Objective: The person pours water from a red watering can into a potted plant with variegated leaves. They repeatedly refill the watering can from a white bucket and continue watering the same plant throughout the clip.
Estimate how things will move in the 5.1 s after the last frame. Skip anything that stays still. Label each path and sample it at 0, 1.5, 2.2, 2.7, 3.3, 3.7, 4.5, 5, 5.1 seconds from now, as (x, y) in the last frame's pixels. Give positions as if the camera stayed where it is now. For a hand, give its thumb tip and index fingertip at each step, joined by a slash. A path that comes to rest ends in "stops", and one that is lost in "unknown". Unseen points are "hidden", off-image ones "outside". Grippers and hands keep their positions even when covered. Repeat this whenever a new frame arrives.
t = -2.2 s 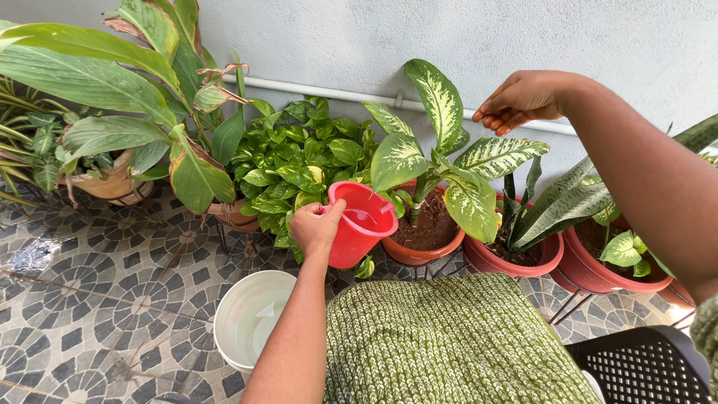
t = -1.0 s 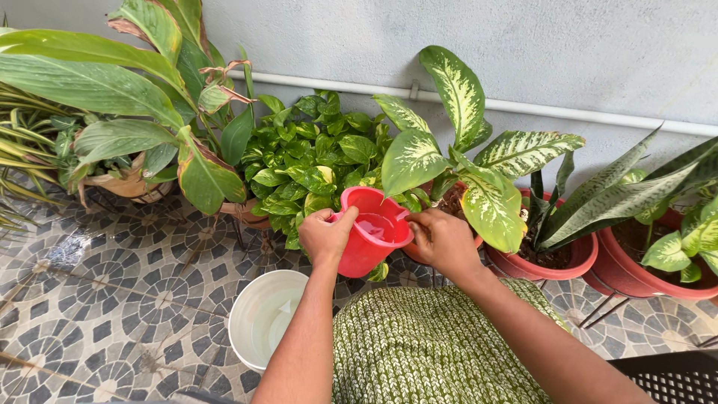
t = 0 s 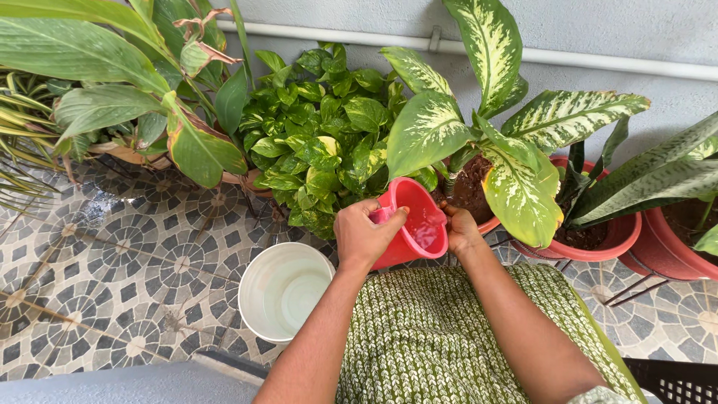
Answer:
red plastic mug: (408, 223) (377, 212) (402, 218) (409, 222) (407, 216) (402, 217) (389, 197) stops
left hand: (406, 210)/(383, 223) (361, 192)/(349, 212) (393, 198)/(366, 222) (399, 200)/(374, 221) (394, 192)/(374, 208) (398, 196)/(377, 205) (365, 176)/(354, 200) stops
right hand: (444, 207)/(433, 205) (444, 146)/(435, 152) (449, 189)/(439, 189) (444, 188)/(441, 187) (450, 190)/(447, 189) (445, 195)/(443, 196) (438, 121)/(427, 117) (436, 141)/(430, 144) (439, 161)/(432, 159)

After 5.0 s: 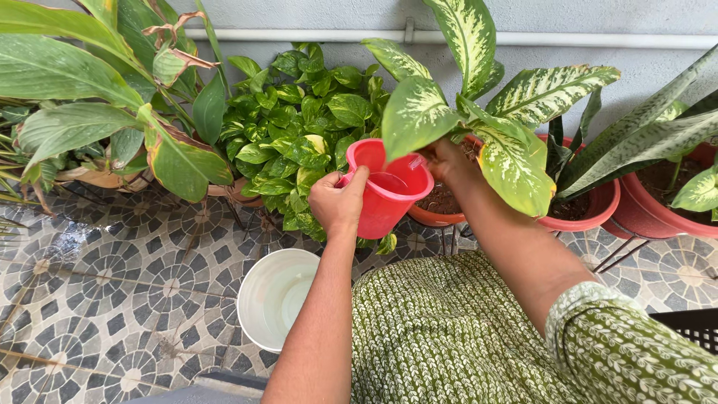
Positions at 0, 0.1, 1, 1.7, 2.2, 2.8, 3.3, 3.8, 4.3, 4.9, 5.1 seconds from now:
red plastic mug: (385, 187) (386, 189) (405, 204) (415, 201) (395, 188) (402, 194) (410, 202) (409, 202) (399, 187) (405, 195) (402, 198)
left hand: (362, 168)/(353, 191) (363, 167)/(354, 191) (397, 184)/(379, 199) (407, 180)/(389, 197) (374, 171)/(358, 198) (388, 175)/(370, 198) (404, 182)/(387, 196) (407, 182)/(387, 195) (379, 171)/(366, 193) (388, 175)/(372, 197) (391, 178)/(374, 198)
right hand: (423, 130)/(417, 134) (428, 151)/(421, 149) (434, 178)/(430, 181) (430, 184)/(417, 180) (442, 173)/(432, 177) (481, 165)/(465, 167) (433, 185)/(417, 185) (427, 186)/(413, 187) (479, 157)/(470, 159) (502, 150)/(488, 150) (457, 175)/(449, 176)

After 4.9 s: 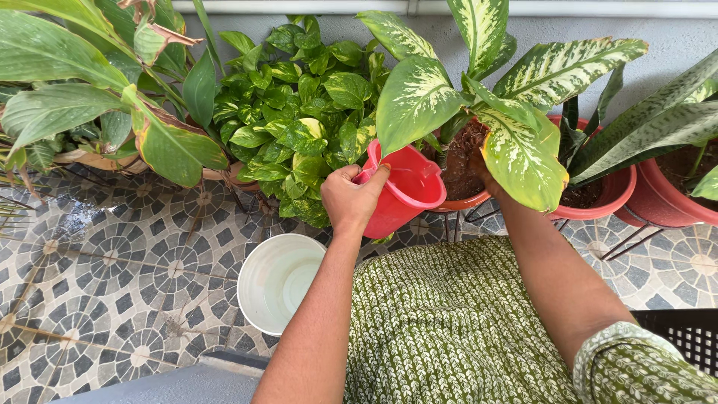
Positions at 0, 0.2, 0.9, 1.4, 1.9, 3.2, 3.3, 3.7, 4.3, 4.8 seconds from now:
red plastic mug: (402, 189) (399, 191) (408, 194) (394, 182) (399, 191) (395, 174) (390, 174) (384, 177) (387, 188) (400, 196)
left hand: (385, 167)/(368, 190) (387, 170)/(370, 191) (410, 175)/(388, 183) (380, 163)/(366, 184) (387, 170)/(370, 189) (363, 154)/(355, 183) (358, 155)/(351, 184) (359, 157)/(349, 183) (367, 166)/(354, 188) (391, 173)/(371, 195)
right hand: (511, 137)/(496, 137) (462, 163)/(453, 164) (428, 177)/(413, 173) (450, 139)/(442, 134) (451, 159)/(439, 158) (444, 133)/(435, 132) (442, 128)/(434, 125) (436, 134)/(429, 133) (460, 161)/(447, 164) (440, 167)/(434, 169)

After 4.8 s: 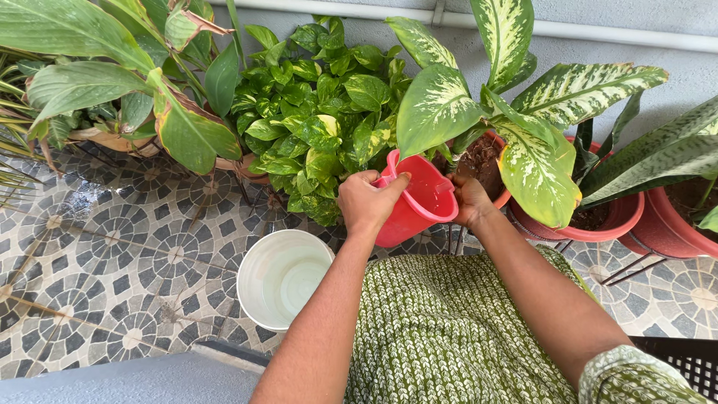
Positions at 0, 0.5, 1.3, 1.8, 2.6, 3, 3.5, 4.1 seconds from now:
red plastic mug: (414, 199) (423, 201) (403, 186) (395, 188) (411, 196) (413, 197) (415, 201) (409, 187)
left hand: (407, 176)/(385, 196) (434, 184)/(403, 193) (384, 164)/(368, 188) (378, 164)/(364, 187) (401, 174)/(382, 193) (409, 177)/(386, 195) (427, 186)/(399, 193) (391, 166)/(373, 190)
right hand: (451, 176)/(445, 177) (447, 184)/(432, 183) (469, 153)/(458, 144) (453, 106)/(445, 104) (467, 178)/(461, 178) (455, 177)/(452, 178) (446, 182)/(440, 182) (456, 170)/(443, 167)

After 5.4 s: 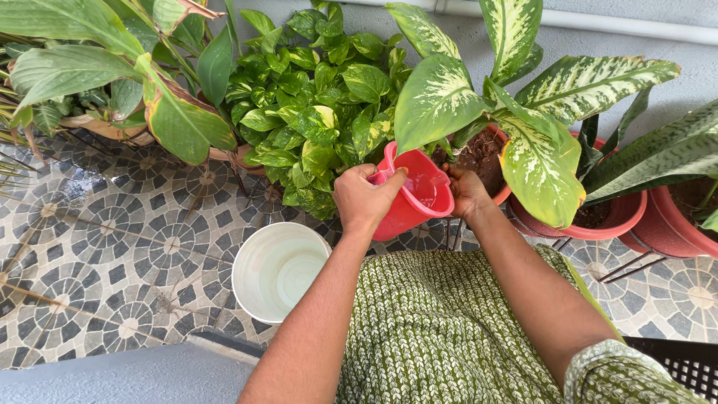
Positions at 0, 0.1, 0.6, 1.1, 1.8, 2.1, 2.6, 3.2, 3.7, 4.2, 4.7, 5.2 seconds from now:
red plastic mug: (409, 193) (410, 194) (414, 195) (409, 187) (401, 179) (400, 185) (401, 189) (414, 195) (415, 196) (406, 175) (395, 180) (394, 183)
left hand: (403, 171)/(380, 191) (406, 174)/(384, 189) (419, 179)/(395, 185) (390, 165)/(370, 191) (382, 160)/(365, 185) (384, 165)/(365, 188) (389, 168)/(368, 193) (411, 176)/(391, 185) (421, 179)/(393, 191) (382, 157)/(364, 185) stops
right hand: (448, 167)/(444, 168) (445, 168)/(439, 169) (438, 177)/(425, 175) (452, 168)/(442, 162) (466, 151)/(447, 152) (466, 163)/(450, 166) (468, 161)/(459, 161) (448, 172)/(447, 171) (442, 173)/(442, 173) (458, 156)/(445, 151) (462, 160)/(445, 161) (469, 158)/(452, 156)

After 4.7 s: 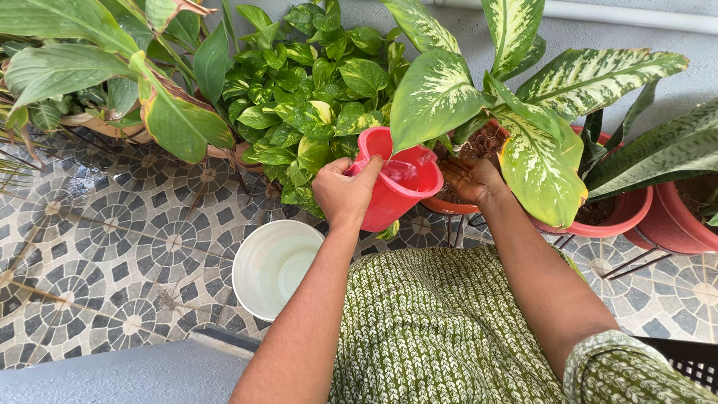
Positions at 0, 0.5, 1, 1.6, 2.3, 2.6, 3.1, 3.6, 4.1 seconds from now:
red plastic mug: (394, 178) (393, 181) (397, 186) (415, 195) (416, 193) (412, 194) (394, 174) (390, 181) (405, 185)
left hand: (376, 158)/(359, 183) (379, 161)/(362, 184) (384, 165)/(367, 186) (414, 175)/(385, 194) (428, 178)/(391, 194) (411, 172)/(387, 186) (370, 156)/(356, 184) (373, 159)/(355, 185) (395, 166)/(372, 188)
right hand: (464, 157)/(447, 158) (471, 155)/(454, 153) (467, 156)/(455, 155) (451, 163)/(448, 163) (445, 170)/(443, 169) (446, 169)/(443, 168) (464, 155)/(448, 153) (471, 157)/(455, 154) (456, 159)/(453, 160)

